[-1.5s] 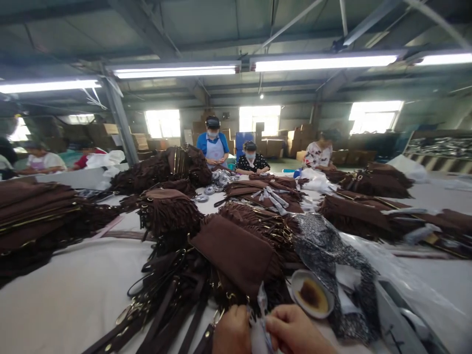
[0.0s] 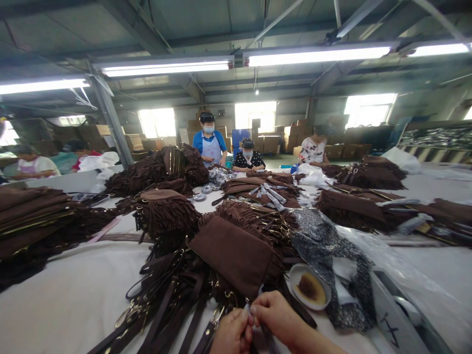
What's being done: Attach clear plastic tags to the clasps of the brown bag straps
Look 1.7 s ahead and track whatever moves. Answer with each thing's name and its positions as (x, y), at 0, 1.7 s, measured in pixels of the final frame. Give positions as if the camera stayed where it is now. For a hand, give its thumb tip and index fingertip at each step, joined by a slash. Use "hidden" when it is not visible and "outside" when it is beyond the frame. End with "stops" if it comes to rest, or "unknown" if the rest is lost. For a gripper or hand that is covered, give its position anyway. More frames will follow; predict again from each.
right hand: (255, 312)/(255, 327) (244, 305)/(237, 311)

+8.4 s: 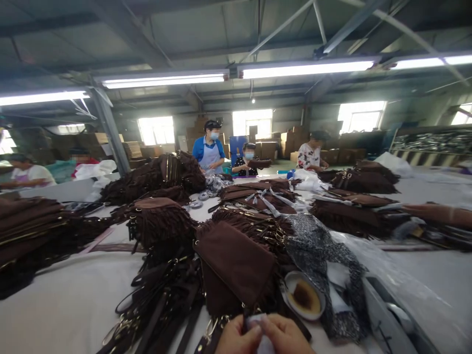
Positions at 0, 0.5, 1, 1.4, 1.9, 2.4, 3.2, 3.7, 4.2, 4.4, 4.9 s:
clear plastic tag: (260, 332) (263, 348) (264, 353) (262, 351) (263, 353) (263, 353) outside (248, 343) (244, 335) (243, 333) (239, 315)
brown bag strap with clasp: hidden outside outside outside outside outside outside (246, 351) (243, 346) (242, 344) (254, 340)
left hand: (263, 328)/(261, 326) (252, 318)/(253, 327) (255, 310)/(253, 322) (256, 309)/(254, 322) (256, 307)/(253, 321) (256, 307)/(254, 322) (255, 319)/(252, 331) (243, 328)/(243, 346) (239, 307)/(242, 330) (240, 306)/(240, 326) (237, 318)/(244, 317)
right hand: (260, 319)/(257, 338) (269, 348)/outside (269, 351)/outside (268, 351)/outside (268, 352)/outside (266, 351)/outside (262, 330)/outside (250, 316)/(259, 342) (245, 323)/(251, 342) (253, 332)/(247, 318) (248, 313)/(244, 318)

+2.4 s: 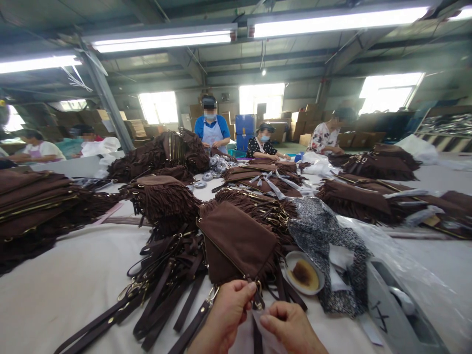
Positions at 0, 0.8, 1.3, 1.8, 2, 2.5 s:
clear plastic tag: (260, 320) (253, 327) (246, 311) (242, 304) (241, 302) (239, 286)
brown bag strap with clasp: (257, 329) (255, 327) (244, 317) (241, 313) (241, 311) (251, 309)
left hand: (256, 282)/(252, 294) (254, 292)/(251, 301) (242, 298)/(242, 312) (239, 280)/(240, 299) (239, 279)/(239, 295) (236, 289)/(243, 289)
right hand: (263, 318)/(267, 329) (260, 302)/(264, 321) (249, 289)/(256, 310) (244, 293)/(248, 309) (251, 302)/(246, 289) (247, 285)/(243, 289)

